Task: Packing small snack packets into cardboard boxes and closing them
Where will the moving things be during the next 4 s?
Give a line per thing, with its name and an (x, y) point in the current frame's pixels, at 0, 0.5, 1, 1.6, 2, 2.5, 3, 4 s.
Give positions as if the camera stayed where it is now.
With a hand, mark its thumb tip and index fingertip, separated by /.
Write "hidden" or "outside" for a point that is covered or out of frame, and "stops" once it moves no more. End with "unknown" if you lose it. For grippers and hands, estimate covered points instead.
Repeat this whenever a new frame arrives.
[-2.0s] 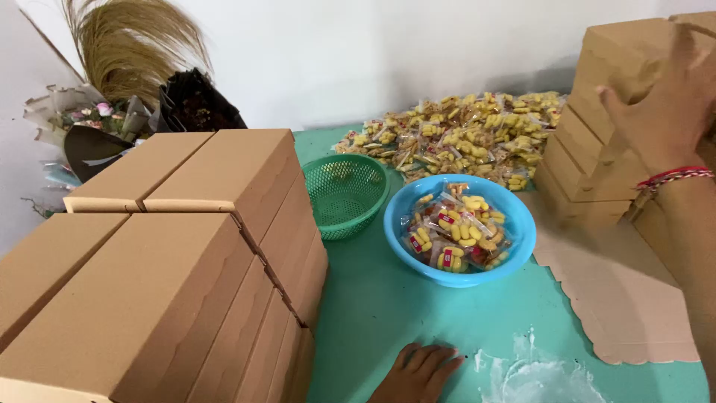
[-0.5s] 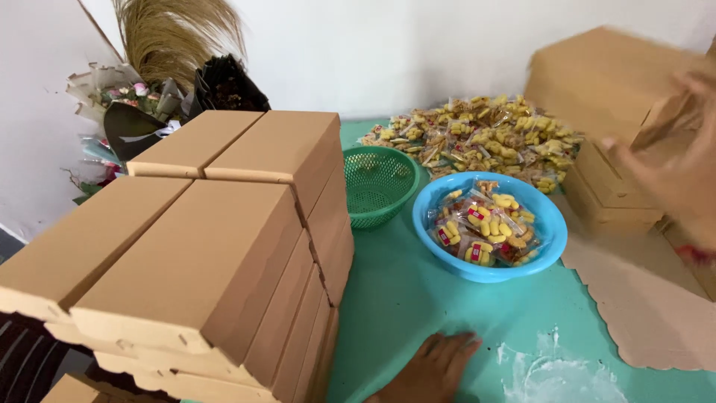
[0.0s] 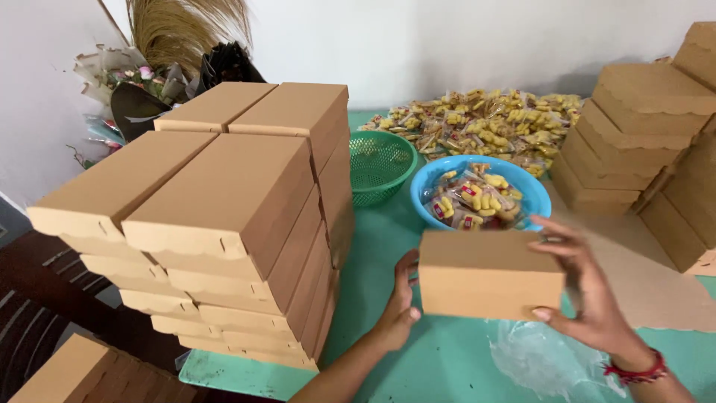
single cardboard box with scalloped lid: (490, 274) (473, 296) (476, 308) (480, 301) (487, 295) (488, 298) (486, 293) (477, 300)
green mesh basket: (378, 166) (378, 166) (378, 166) (378, 166) (378, 166) (378, 166) (378, 166) (375, 150)
left hand: (416, 306)/(419, 250) (443, 334)/(418, 258) (433, 349)/(424, 259) (439, 363)/(431, 262) (450, 372)/(431, 260) (452, 380)/(433, 260) (430, 304)/(409, 241) (390, 157)/(353, 185)
right hand: (533, 304)/(533, 249) (498, 322)/(497, 271) (507, 344)/(494, 273) (523, 296)/(520, 272) (532, 267)/(524, 263) (537, 264)/(546, 233) (549, 260)/(545, 237) (574, 250)/(546, 243)

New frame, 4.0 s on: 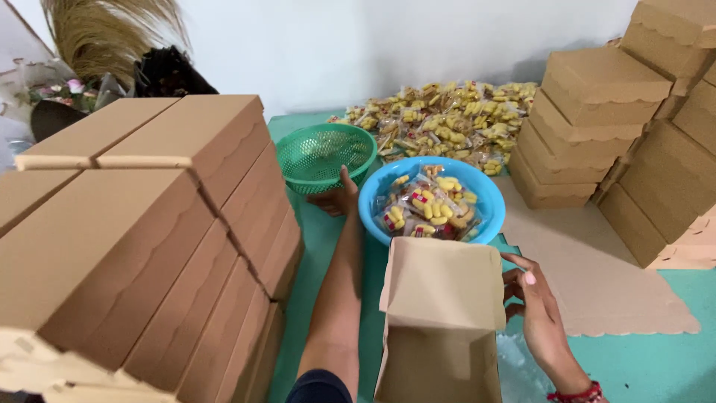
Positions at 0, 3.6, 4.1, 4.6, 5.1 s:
tall block of stacked cardboard boxes: (151, 257) (175, 237) (196, 220) (204, 202) (208, 201)
left hand: (341, 166)/(306, 198) (150, 397)/(43, 401) (190, 343)/(92, 350) (213, 315)/(121, 325) (226, 307)/(131, 328)
right hand: (528, 269)/(502, 258) (505, 271)/(479, 281) (502, 292)/(471, 292) (503, 302)/(472, 303) (503, 304)/(473, 308)

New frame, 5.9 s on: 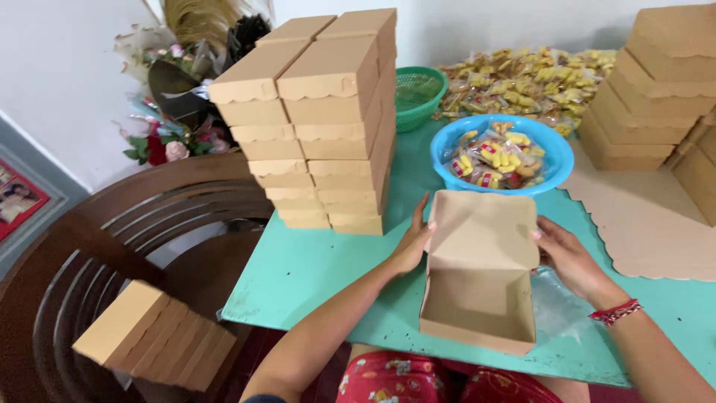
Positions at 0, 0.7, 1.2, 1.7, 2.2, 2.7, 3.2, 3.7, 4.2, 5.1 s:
yellow snack packet with red label: hidden hidden hidden hidden (528, 174) (532, 176) (542, 166) (538, 174) (508, 214) (474, 205)
left hand: (432, 222)/(425, 193) (437, 227)/(433, 205) (424, 215)/(422, 201) (420, 215)/(423, 200) (422, 217)/(424, 200) (429, 221)/(429, 203) (432, 226)/(431, 203) (422, 221)/(423, 193) (435, 239)/(436, 210) (470, 214)/(464, 208)
right hand: (532, 229)/(519, 223) (548, 171)/(556, 146) (528, 192)/(532, 173) (521, 193)/(520, 176) (526, 193)/(526, 183) (547, 174)/(550, 174) (558, 175)/(569, 167) (545, 186)/(547, 176) (511, 221)/(510, 210) (489, 217)/(486, 205)

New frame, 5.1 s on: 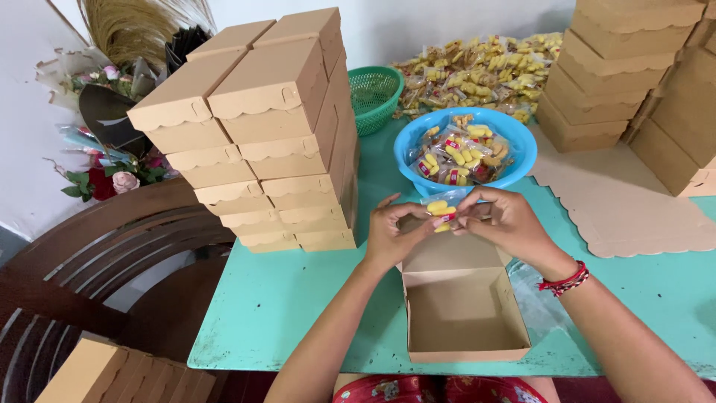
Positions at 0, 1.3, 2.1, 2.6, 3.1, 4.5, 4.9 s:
yellow snack packet with red label: (443, 213) (438, 228) (443, 224) (450, 239) (453, 238) (444, 240) (437, 229)
left hand: (440, 223)/(433, 218) (431, 233)/(434, 225) (442, 240)/(436, 227) (449, 251)/(443, 237) (453, 243)/(451, 234) (439, 236)/(441, 236) (432, 231)/(433, 226)
right hand: (460, 224)/(455, 211) (452, 230)/(448, 223) (444, 228)/(438, 209) (444, 221)/(446, 228) (448, 215)/(450, 222) (443, 223)/(441, 221) (446, 222)/(439, 210)

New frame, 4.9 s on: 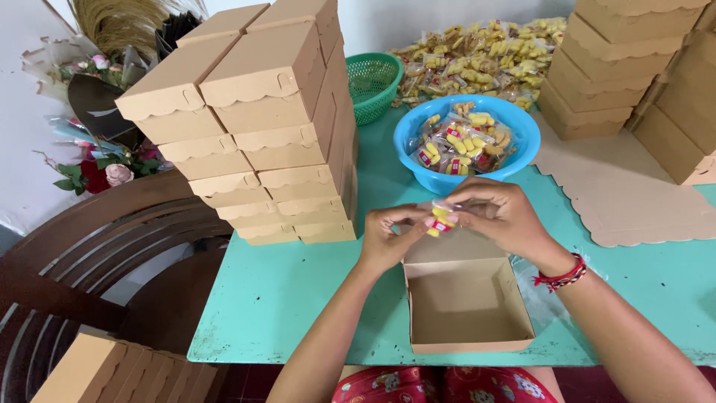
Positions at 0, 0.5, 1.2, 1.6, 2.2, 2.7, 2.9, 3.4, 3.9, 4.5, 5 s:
yellow snack packet with red label: (440, 221) (453, 244) (432, 313) (433, 310) (425, 302) (426, 301) (425, 302) (431, 304) stops
orange-red snack packet: hidden hidden hidden hidden hidden hidden hidden hidden hidden (491, 151) (499, 133)
left hand: (435, 223)/(436, 218) (392, 198)/(411, 193) (384, 204)/(408, 193) (388, 204)/(409, 190) (401, 208)/(418, 194) (408, 216)/(419, 197) (407, 217)/(420, 200) (401, 218)/(419, 204) (407, 216)/(423, 204) stops
right hand: (450, 214)/(443, 201) (461, 229)/(456, 220) (448, 311)/(438, 296) (449, 327)/(438, 302) (441, 316)/(431, 301) (441, 320)/(437, 307) (446, 317)/(440, 307) (476, 227)/(468, 240) (497, 152)/(492, 156) (484, 166)/(484, 143) (492, 150)/(488, 125)

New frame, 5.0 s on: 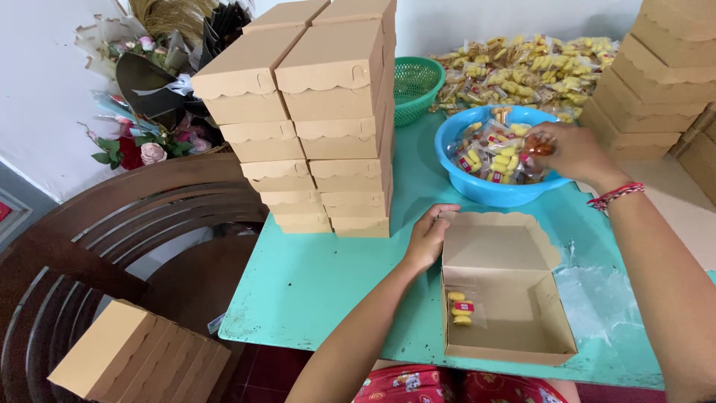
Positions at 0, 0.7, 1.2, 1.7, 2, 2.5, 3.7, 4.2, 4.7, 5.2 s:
orange-red snack packet: (538, 146) (541, 150) (523, 163) (497, 218) (491, 235) (495, 246) (489, 305) stops
left hand: (443, 222)/(459, 210) (440, 221)/(455, 210) (437, 220)/(452, 208) (435, 220)/(451, 209) (436, 218)/(452, 209) (435, 218)/(451, 208) (436, 221)/(451, 205) (435, 223)/(450, 207) (433, 212)/(451, 204) (436, 209)/(452, 207)
right hand: (530, 162)/(528, 136) (546, 158)/(544, 137) (527, 172)/(527, 143) (502, 245)/(485, 191) (499, 254)/(479, 212) (504, 263)/(485, 229) (500, 323)/(495, 298) (496, 322)/(486, 295) (498, 239)/(493, 242) (533, 158)/(547, 124)

